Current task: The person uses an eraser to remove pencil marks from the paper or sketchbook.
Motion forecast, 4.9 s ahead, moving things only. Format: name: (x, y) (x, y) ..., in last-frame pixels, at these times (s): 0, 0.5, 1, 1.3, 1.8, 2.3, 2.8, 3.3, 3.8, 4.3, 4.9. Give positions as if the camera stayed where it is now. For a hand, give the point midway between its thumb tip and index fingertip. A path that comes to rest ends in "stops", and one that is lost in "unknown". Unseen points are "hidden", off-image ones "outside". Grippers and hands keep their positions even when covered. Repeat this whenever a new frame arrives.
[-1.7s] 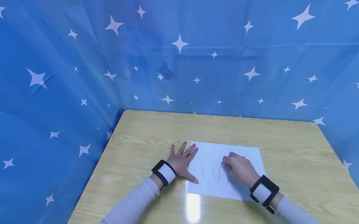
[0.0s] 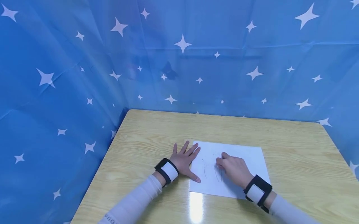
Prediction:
small white eraser: (218, 166) (208, 164) (236, 169) (220, 165) (227, 168) (200, 166) (235, 172) (195, 167) (239, 171) (201, 167) (221, 164)
right hand: (217, 165) (209, 164) (234, 168) (219, 165) (225, 167) (201, 165) (233, 172) (196, 166) (237, 172) (202, 166) (218, 166)

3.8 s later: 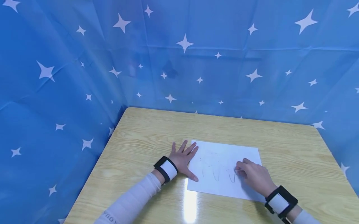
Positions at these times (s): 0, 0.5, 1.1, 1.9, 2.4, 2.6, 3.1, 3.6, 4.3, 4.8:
small white eraser: (236, 170) (199, 166) (219, 164) (226, 165) (217, 166) (234, 168) (196, 168) (232, 171) (223, 171) (202, 170)
right hand: (235, 171) (200, 165) (216, 165) (222, 166) (215, 165) (233, 168) (196, 166) (229, 169) (222, 170) (203, 169)

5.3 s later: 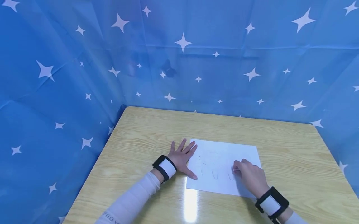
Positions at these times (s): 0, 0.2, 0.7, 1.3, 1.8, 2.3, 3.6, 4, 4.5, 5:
small white eraser: (234, 170) (215, 166) (226, 169) (200, 165) (216, 163) (229, 168) (196, 167) (235, 173) (200, 168) (220, 169)
right hand: (231, 170) (214, 167) (223, 170) (200, 164) (213, 165) (226, 169) (198, 167) (232, 173) (202, 168) (218, 170)

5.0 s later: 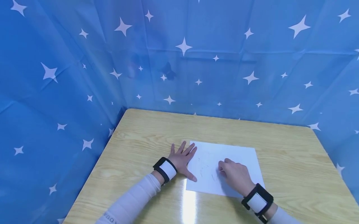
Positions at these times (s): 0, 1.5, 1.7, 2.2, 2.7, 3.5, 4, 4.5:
small white eraser: (220, 170) (236, 175) (212, 168) (234, 174) (201, 172) (200, 173) (221, 173) (223, 175)
right hand: (217, 172) (232, 175) (212, 171) (229, 174) (202, 171) (202, 171) (219, 174) (220, 175)

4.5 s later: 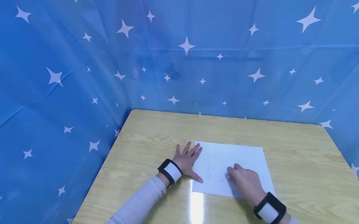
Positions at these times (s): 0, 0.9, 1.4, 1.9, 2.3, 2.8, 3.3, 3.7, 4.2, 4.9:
small white eraser: (229, 175) (235, 177) (205, 174) (239, 177) (206, 175) (226, 176) (229, 176) (206, 175) (244, 178) (234, 178)
right hand: (226, 176) (232, 178) (205, 173) (235, 177) (207, 175) (225, 177) (226, 176) (208, 176) (239, 178) (232, 177)

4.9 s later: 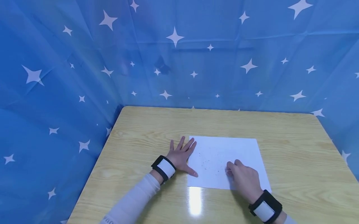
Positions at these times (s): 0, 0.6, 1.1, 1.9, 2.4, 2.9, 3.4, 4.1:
small white eraser: (228, 171) (204, 171) (216, 171) (214, 170) (231, 172) (196, 164) (230, 163) (234, 155)
right hand: (225, 171) (203, 170) (215, 171) (214, 170) (228, 173) (195, 164) (227, 164) (231, 155)

